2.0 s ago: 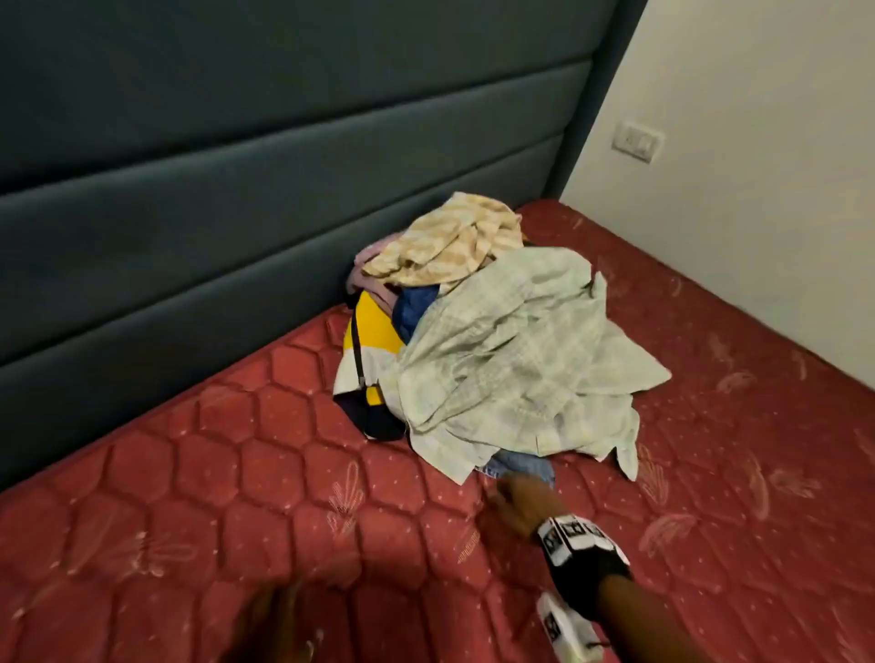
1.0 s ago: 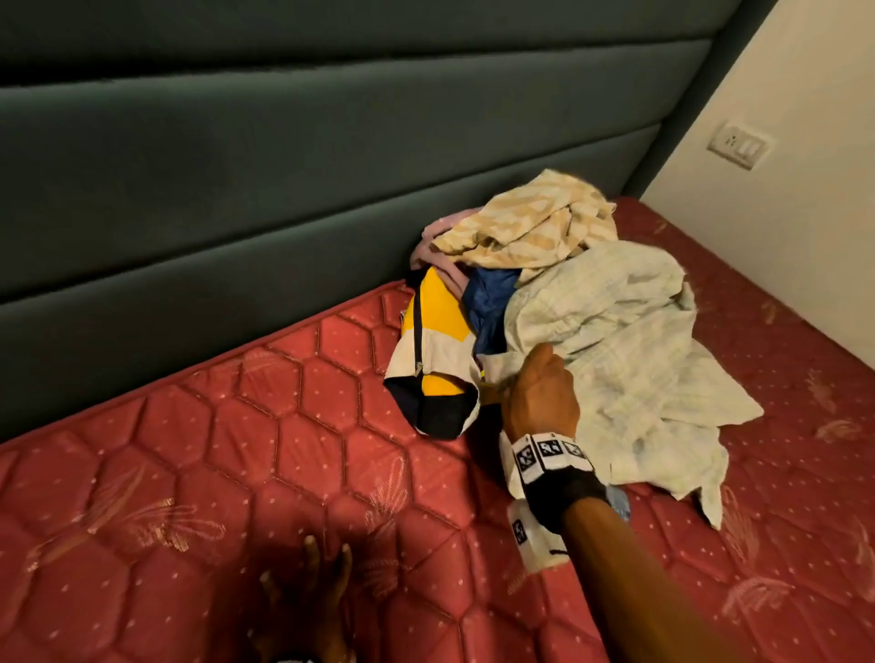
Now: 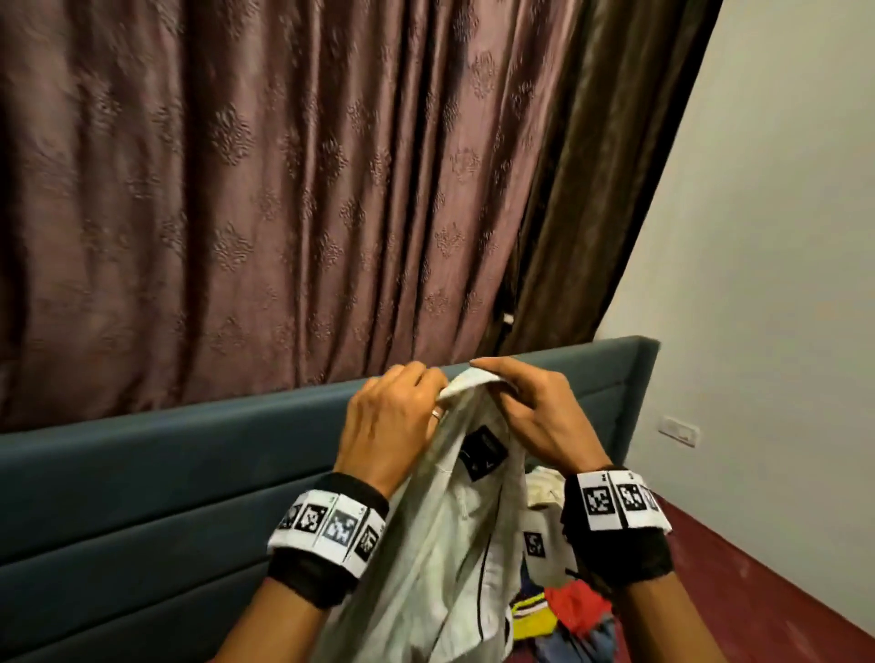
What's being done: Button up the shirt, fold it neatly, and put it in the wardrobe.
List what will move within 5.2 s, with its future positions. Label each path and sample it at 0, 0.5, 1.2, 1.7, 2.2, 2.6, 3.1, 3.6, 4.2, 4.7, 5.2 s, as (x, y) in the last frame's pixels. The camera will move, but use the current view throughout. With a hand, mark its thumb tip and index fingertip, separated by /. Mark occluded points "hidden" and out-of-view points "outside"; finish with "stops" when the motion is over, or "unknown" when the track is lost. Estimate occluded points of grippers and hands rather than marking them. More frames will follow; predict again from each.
pale green plaid shirt: (437, 547) (248, 608) (275, 542) (235, 604) (244, 631) (278, 612) outside outside outside outside outside
left hand: (437, 410)/(437, 399) (296, 296)/(293, 289) (178, 282)/(175, 264) (139, 351)/(140, 288) (72, 417)/(155, 400) (193, 464)/(170, 448) (197, 430)/(126, 435) (232, 507)/(228, 483) outside outside outside
right hand: (498, 392)/(473, 365) (331, 498)/(334, 484) (368, 418)/(391, 413) (404, 393)/(374, 381) (397, 401)/(369, 380) (357, 398)/(380, 381) (374, 406)/(424, 409) (313, 483)/(334, 488) outside outside outside

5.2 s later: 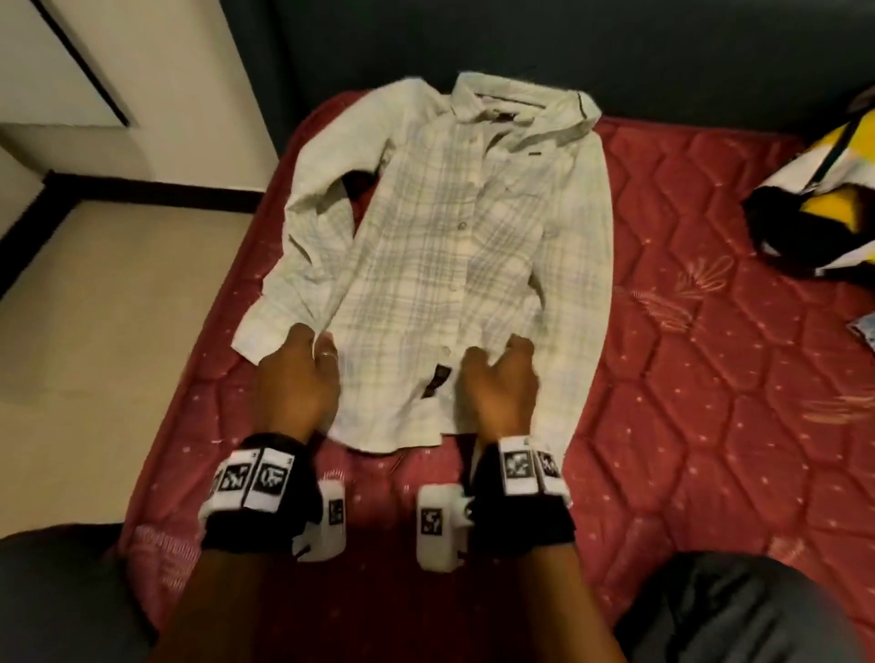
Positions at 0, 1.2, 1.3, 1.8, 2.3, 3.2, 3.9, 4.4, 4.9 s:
pale green plaid shirt: (444, 267) (415, 324) (413, 331) (420, 358) (423, 340) (432, 338) (425, 334) stops
left hand: (328, 337)/(319, 359) (390, 520)/(374, 494) (378, 526)/(373, 500) (385, 508)/(381, 499) (395, 465)/(397, 458) (417, 442)/(422, 440) (408, 438)/(407, 425) (413, 445)/(434, 407) (410, 453)/(420, 424)
right hand: (482, 351)/(506, 341) (436, 483)/(445, 472) (458, 482)/(464, 481) (449, 514)/(468, 513) (450, 491)/(457, 497) (427, 447)/(427, 444) (419, 447)/(420, 429) stops

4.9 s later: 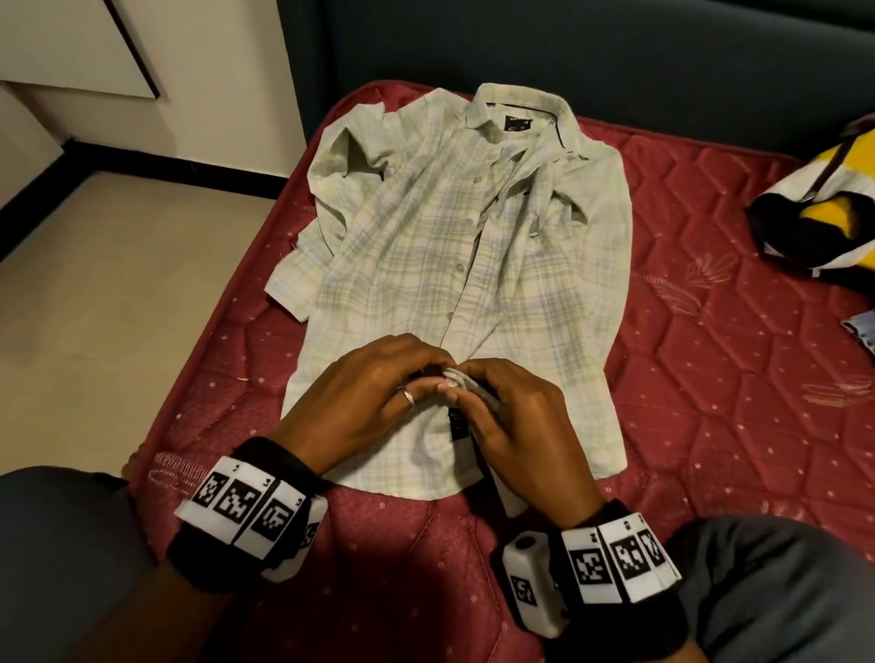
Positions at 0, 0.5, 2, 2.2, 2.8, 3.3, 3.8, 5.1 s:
pale green plaid shirt: (465, 280) (462, 278) (465, 284) (458, 290) (473, 290) (474, 289) (470, 287) (483, 289)
left hand: (448, 385)/(454, 365) (449, 377)/(449, 373) (461, 432)/(471, 424) (448, 464)/(459, 469) (469, 365)/(458, 342) (437, 368)/(453, 341) (485, 367)/(459, 346) (491, 351)/(499, 336)
right hand: (453, 384)/(451, 370) (455, 380)/(458, 382) (470, 349)/(487, 366) (457, 374)/(478, 388) (502, 387)/(512, 404) (501, 369)/(502, 378) (496, 372)/(489, 371) (501, 344)/(497, 339)

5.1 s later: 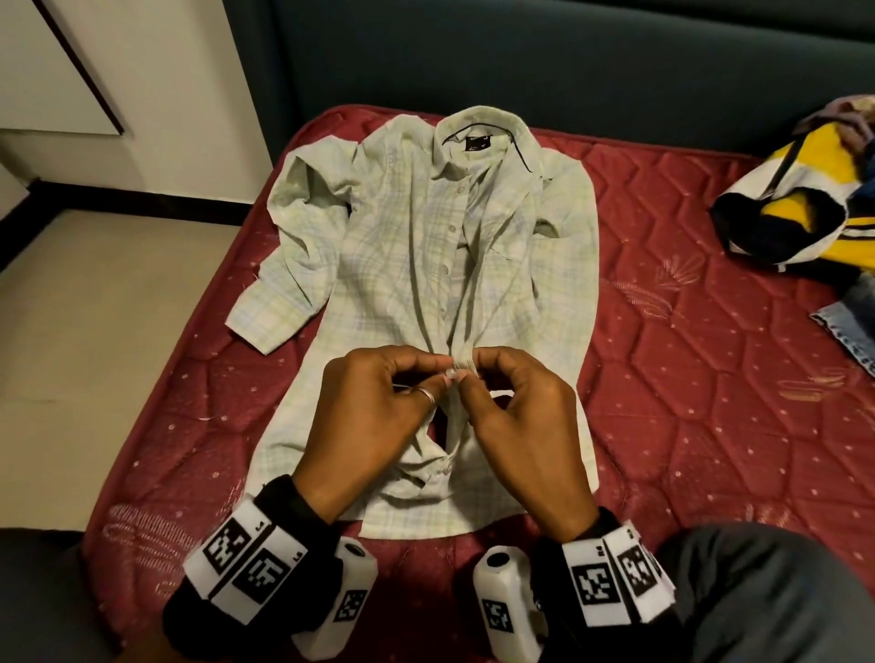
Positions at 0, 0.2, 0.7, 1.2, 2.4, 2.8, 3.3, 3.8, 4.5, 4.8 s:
left hand: (453, 375)/(459, 359) (449, 373)/(458, 358) (446, 374)/(450, 365) (449, 375)/(454, 364) (437, 371)/(457, 353) (454, 379)/(480, 348) (455, 369)/(454, 367) (458, 372)/(463, 366) (445, 363)/(430, 332) (449, 386)/(450, 361)
right hand: (463, 367)/(460, 361) (461, 372)/(457, 369) (453, 375)/(460, 369) (454, 383)/(459, 372) (451, 376)/(460, 369) (454, 382)/(461, 377) (457, 372)/(465, 380) (467, 376)/(480, 384) (447, 372)/(462, 362) (457, 385)/(464, 411)

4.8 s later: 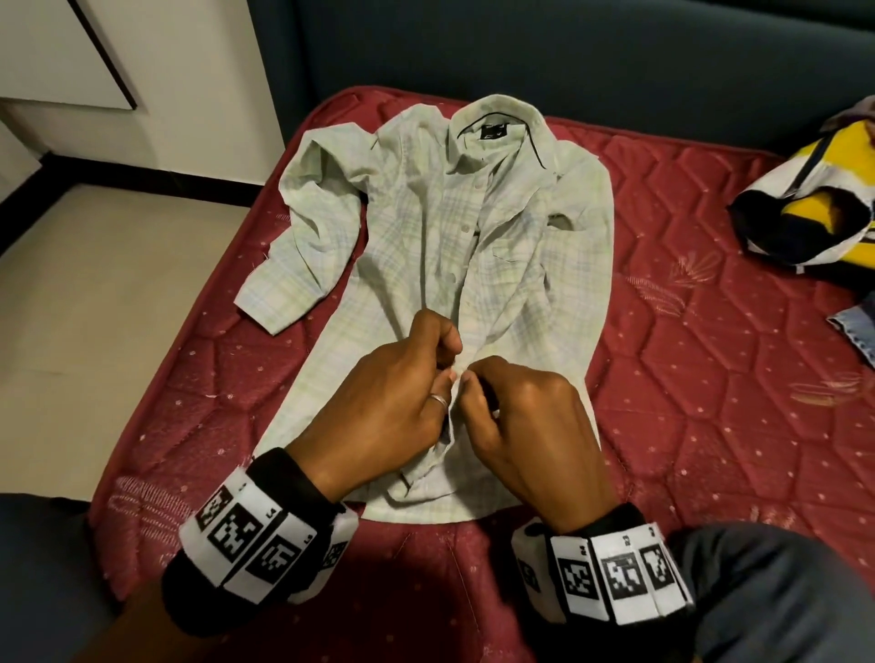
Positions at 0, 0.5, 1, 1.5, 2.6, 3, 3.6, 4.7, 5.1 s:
pale green plaid shirt: (451, 294) (451, 308) (470, 288) (488, 298) (458, 309) stops
left hand: (459, 372)/(461, 348) (437, 476)/(480, 448) (476, 332)/(458, 321) (468, 355)/(464, 335) (455, 370)/(464, 356) (453, 370)/(462, 358) (454, 367)/(460, 355) (447, 365)/(468, 353) (452, 371)/(471, 357)
right hand: (467, 372)/(472, 399) (479, 363)/(496, 378) (508, 361)/(517, 373) (522, 341)/(531, 365) (475, 368)/(475, 362) (471, 373)/(470, 367) (477, 368)/(471, 364) (470, 370)/(471, 360) (471, 373)/(472, 371)

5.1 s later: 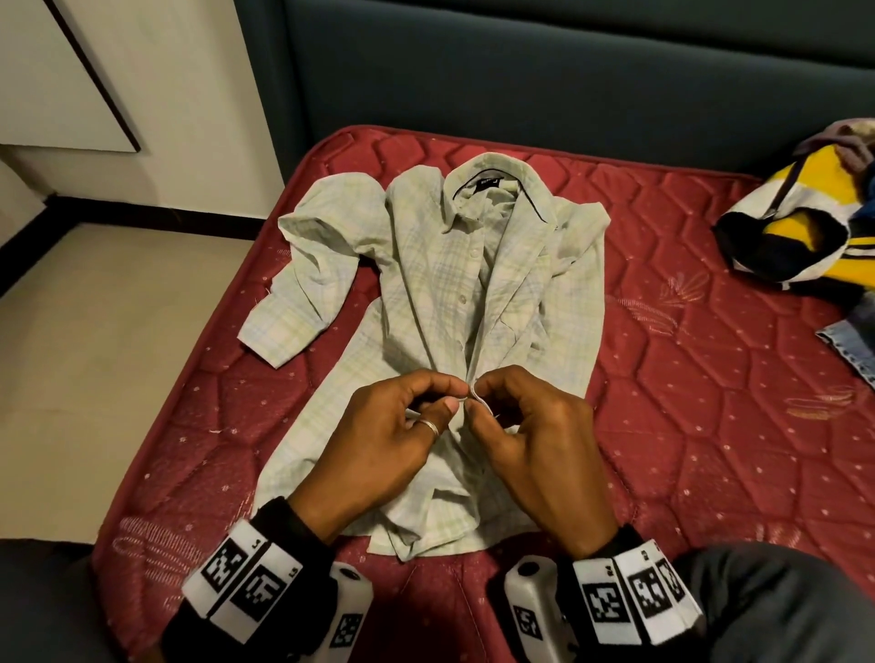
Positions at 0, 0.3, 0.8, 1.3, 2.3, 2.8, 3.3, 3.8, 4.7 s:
pale green plaid shirt: (458, 342) (456, 339) (456, 341) (456, 342) (474, 345) (477, 346) (478, 344) (470, 345) (461, 342)
left hand: (453, 400)/(471, 385) (444, 410)/(479, 375) (462, 397)/(470, 393) (457, 398)/(450, 378) (476, 393)/(480, 367) (456, 403)/(462, 397) (462, 378)/(460, 365) (445, 376)/(448, 355) (457, 394)/(469, 369)
right hand: (472, 401)/(473, 399) (466, 407)/(466, 413) (469, 410)/(477, 403) (473, 428)/(453, 423) (523, 393)/(532, 416) (535, 389)/(541, 411) (528, 389)/(539, 412) (498, 390)/(501, 401) (482, 381)/(478, 382)

